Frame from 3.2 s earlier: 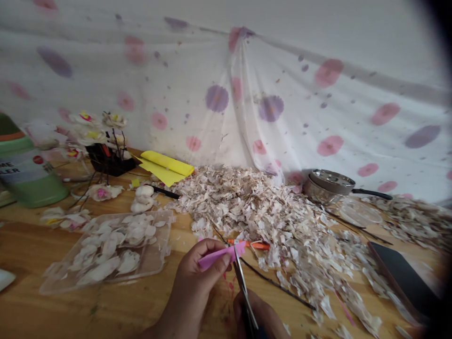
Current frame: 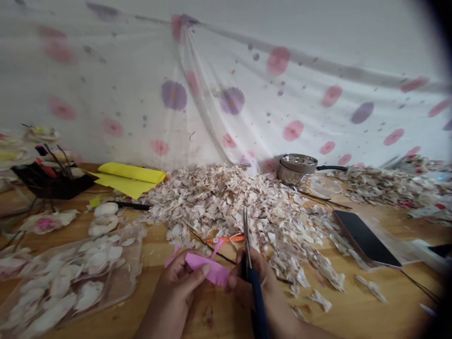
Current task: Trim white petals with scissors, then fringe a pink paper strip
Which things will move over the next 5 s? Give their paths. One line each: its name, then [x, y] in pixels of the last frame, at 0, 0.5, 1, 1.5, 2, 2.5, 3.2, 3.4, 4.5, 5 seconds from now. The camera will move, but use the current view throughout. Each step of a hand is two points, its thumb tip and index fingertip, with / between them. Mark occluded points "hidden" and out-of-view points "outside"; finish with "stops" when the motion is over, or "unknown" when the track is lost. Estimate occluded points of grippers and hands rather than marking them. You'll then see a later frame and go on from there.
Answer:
pink paper strip: [210, 270] [185, 245] [196, 253] [200, 267] [191, 259] [193, 260] [193, 259] [192, 259] [190, 257] [190, 254]
left hand: [213, 264]/[204, 262] [183, 245]/[183, 244] [197, 252]/[190, 255] [208, 264]/[198, 260] [196, 255]/[187, 249] [200, 256]/[192, 254] [200, 252]/[193, 251] [199, 254]/[192, 251] [198, 252]/[189, 245] [194, 252]/[186, 246]

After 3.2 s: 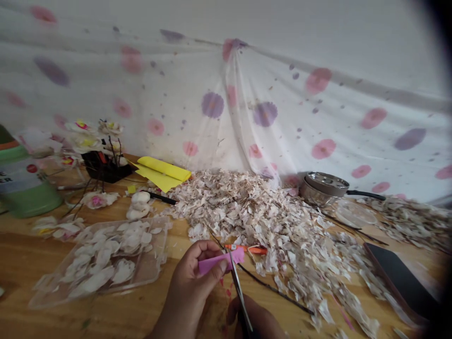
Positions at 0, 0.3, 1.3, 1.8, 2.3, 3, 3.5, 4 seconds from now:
left hand: [229, 255]/[220, 252] [228, 257]/[220, 253] [228, 254]/[218, 246] [225, 254]/[215, 246] [228, 256]/[219, 250] [226, 253]/[218, 248] [224, 252]/[216, 246] [224, 254]/[213, 246]
right hand: [225, 338]/[227, 326] [219, 331]/[229, 325] [216, 335]/[234, 328] unknown

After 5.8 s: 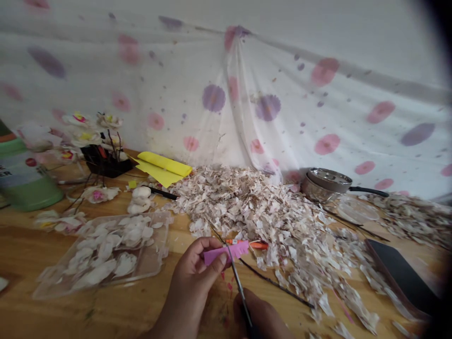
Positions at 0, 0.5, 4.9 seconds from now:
right hand: outside/[229, 321] outside/[238, 322] unknown

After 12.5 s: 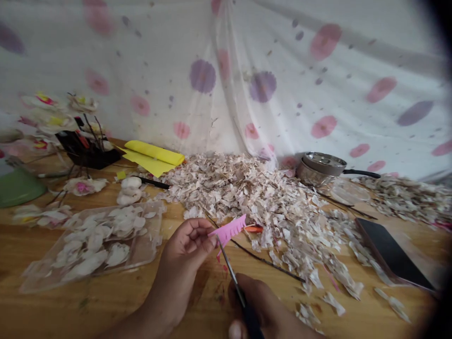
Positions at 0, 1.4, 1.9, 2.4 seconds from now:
dark-handled scissors: [236, 284] hidden [236, 277] [237, 275]

